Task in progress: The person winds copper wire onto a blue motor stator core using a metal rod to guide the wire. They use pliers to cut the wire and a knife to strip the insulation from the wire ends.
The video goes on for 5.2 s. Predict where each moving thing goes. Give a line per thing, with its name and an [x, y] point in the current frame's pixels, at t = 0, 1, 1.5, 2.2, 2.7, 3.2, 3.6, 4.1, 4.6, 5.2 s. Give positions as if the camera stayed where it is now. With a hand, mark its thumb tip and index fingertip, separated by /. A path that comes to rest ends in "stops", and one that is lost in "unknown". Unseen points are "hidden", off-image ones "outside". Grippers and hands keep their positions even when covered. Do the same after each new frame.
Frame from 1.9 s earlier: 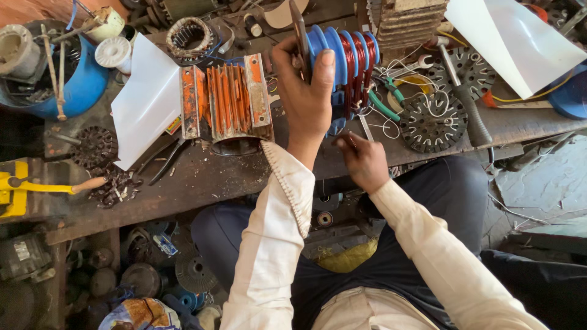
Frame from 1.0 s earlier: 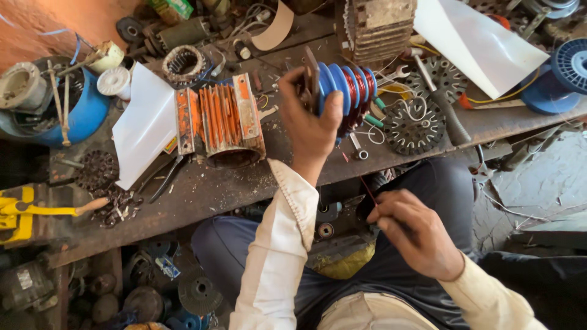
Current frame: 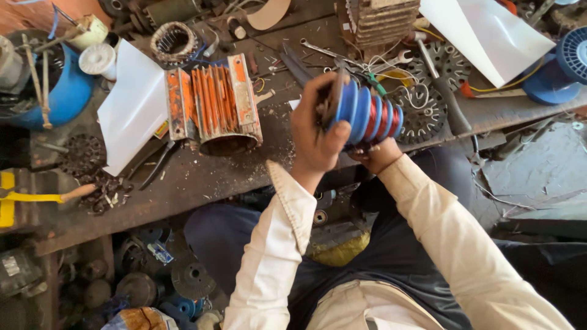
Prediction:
blue stepped coil former with copper wire: [365, 116] [324, 88] [323, 90] [349, 109] [358, 119] [354, 105] [344, 100] [357, 110] [346, 103] [354, 116]
left hand: [345, 124]/[335, 76] [308, 96]/[288, 64] [313, 98]/[284, 61] [339, 124]/[310, 80] [346, 135]/[329, 82] [341, 119]/[317, 77] [332, 112]/[312, 74] [335, 122]/[328, 75] [333, 117]/[312, 74] [340, 132]/[321, 87]
right hand: [359, 120]/[351, 125] [358, 213]/[353, 202] [362, 193]/[353, 168] [399, 176]/[399, 170] [355, 95]/[354, 101] [337, 159]/[336, 170] [390, 204]/[386, 202] [353, 73]/[350, 74] [337, 155]/[338, 165] [375, 63]/[371, 62]

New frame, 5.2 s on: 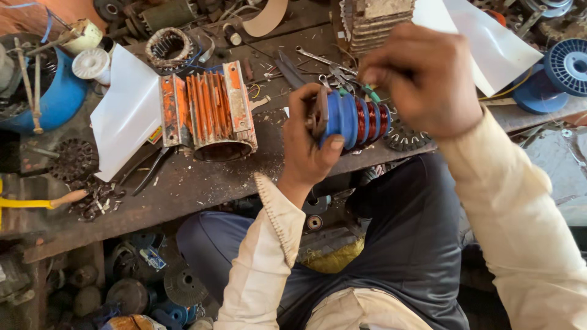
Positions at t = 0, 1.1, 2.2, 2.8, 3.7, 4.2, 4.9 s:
blue stepped coil former with copper wire: [353, 122] [350, 119] [343, 126] [331, 108] [347, 95] [365, 133] [344, 114]
left hand: [340, 138]/[320, 92] [337, 135]/[316, 89] [328, 142]/[311, 93] [312, 121]/[299, 81] [337, 102]/[311, 68] [347, 151]/[336, 98] [333, 131]/[306, 85]
right hand: [374, 70]/[371, 69] [391, 217]/[389, 214] [340, 160]/[336, 163] [333, 143]/[331, 136] [390, 223]/[387, 216] [357, 68]/[355, 70] [374, 217]/[372, 212]

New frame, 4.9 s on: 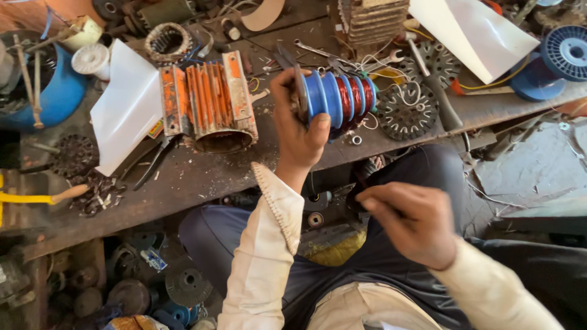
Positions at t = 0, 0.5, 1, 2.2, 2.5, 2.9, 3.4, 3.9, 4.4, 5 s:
blue stepped coil former with copper wire: [337, 101] [362, 119] [348, 99] [334, 97] [363, 122] [357, 118] [365, 118] [370, 106] [302, 85] [301, 94]
left hand: [326, 117]/[299, 75] [343, 138]/[333, 81] [337, 113]/[312, 72] [321, 112]/[299, 72] [352, 146]/[334, 89] [345, 138]/[332, 85] [357, 141]/[340, 84] [353, 120]/[345, 71] [273, 93]/[235, 53] [278, 108]/[261, 66]
right hand: [368, 201]/[366, 197] [362, 75]/[356, 77] [340, 169]/[342, 165] [376, 194]/[375, 190] [368, 69]/[366, 64] [336, 141]/[329, 129] [408, 115]/[408, 109] [355, 99]/[348, 94] [325, 131]/[322, 123] [331, 129]/[358, 62]

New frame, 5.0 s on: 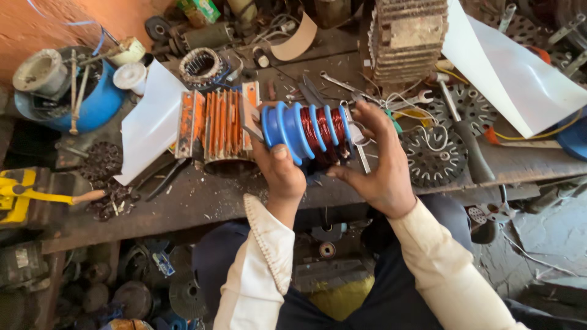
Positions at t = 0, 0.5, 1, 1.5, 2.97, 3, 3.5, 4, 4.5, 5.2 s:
blue stepped coil former with copper wire: [305, 135] [282, 161] [282, 157] [281, 157] [296, 286] [296, 284] [275, 282] [257, 267] [258, 261] [257, 267]
long white string: [413, 119] [413, 119] [413, 119] [413, 119] [413, 119] [413, 119] [413, 119] [413, 119] [403, 128] [409, 217]
left hand: [277, 149]/[273, 103] [206, 151]/[249, 122] [213, 142]/[252, 123] [210, 146]/[242, 120] [264, 259]/[275, 251] [262, 256]/[275, 250] [280, 297]/[281, 283] [255, 272]/[262, 268] [260, 271]/[256, 263] [257, 272]/[260, 269]
right hand: [332, 171]/[363, 110] [342, 196]/[356, 169] [347, 203]/[358, 167] [346, 172]/[352, 164] [305, 317]/[301, 310] [303, 315]/[299, 308] [284, 313]/[279, 303] [314, 225]/[314, 217] [360, 143]/[361, 141] [413, 292]/[410, 281]

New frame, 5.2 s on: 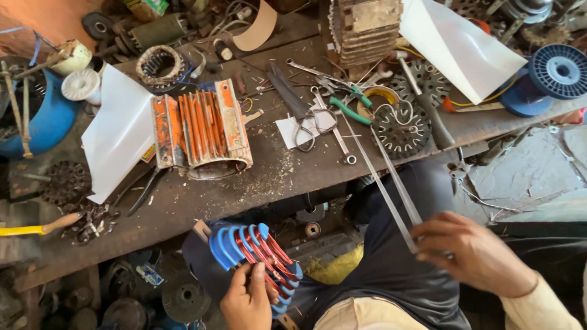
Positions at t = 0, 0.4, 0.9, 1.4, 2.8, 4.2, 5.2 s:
blue stepped coil former with copper wire: [259, 260] [260, 259] [259, 257] [259, 260] [258, 259] [256, 261] [321, 186]
long white string: [399, 188] [427, 186] [363, 203] stops
short white string piece: hidden hidden hidden hidden [376, 122] [374, 167] [348, 115]
left hand: [260, 265]/[262, 262] [260, 265]/[262, 263] [259, 263]/[262, 262] [261, 266]/[266, 262] [258, 266]/[259, 262] [257, 266]/[260, 265] [326, 185]/[330, 191]
right hand: [415, 256]/[411, 247] [447, 272]/[429, 268] [379, 166]/[375, 149] [358, 144]/[364, 140] [378, 134]/[389, 137] [384, 194]/[378, 183] [360, 107]/[357, 109]

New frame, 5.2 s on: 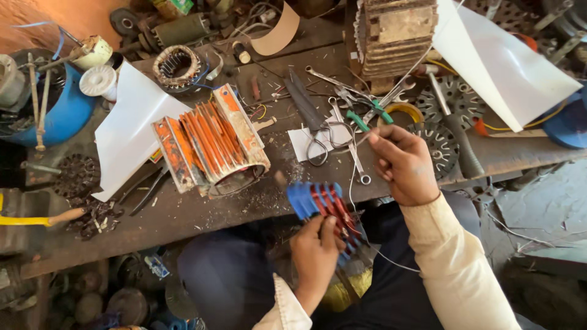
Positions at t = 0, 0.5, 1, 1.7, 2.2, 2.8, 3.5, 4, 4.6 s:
blue stepped coil former with copper wire: [328, 215] [339, 181] [342, 183] [341, 184] [338, 184] [338, 187] [321, 170] [326, 177] [327, 175]
short white string piece: [360, 144] [364, 142] [368, 159] [364, 165] [365, 162] [365, 158] [364, 154] [337, 169] hidden
left hand: [333, 215]/[338, 221] [344, 173]/[345, 179] [348, 176]/[351, 183] [346, 178]/[345, 188] [342, 176]/[341, 187] [343, 180]/[342, 190] [320, 169]/[323, 171] [331, 170]/[333, 175] [328, 172]/[338, 169]
right hand: [374, 136]/[370, 138] [378, 136]/[379, 130] [390, 176]/[379, 154] [373, 177]/[371, 169] [382, 161]/[382, 157] [368, 174]/[358, 159] [370, 159]/[376, 155] [345, 169]/[345, 165] [337, 174]/[337, 166]

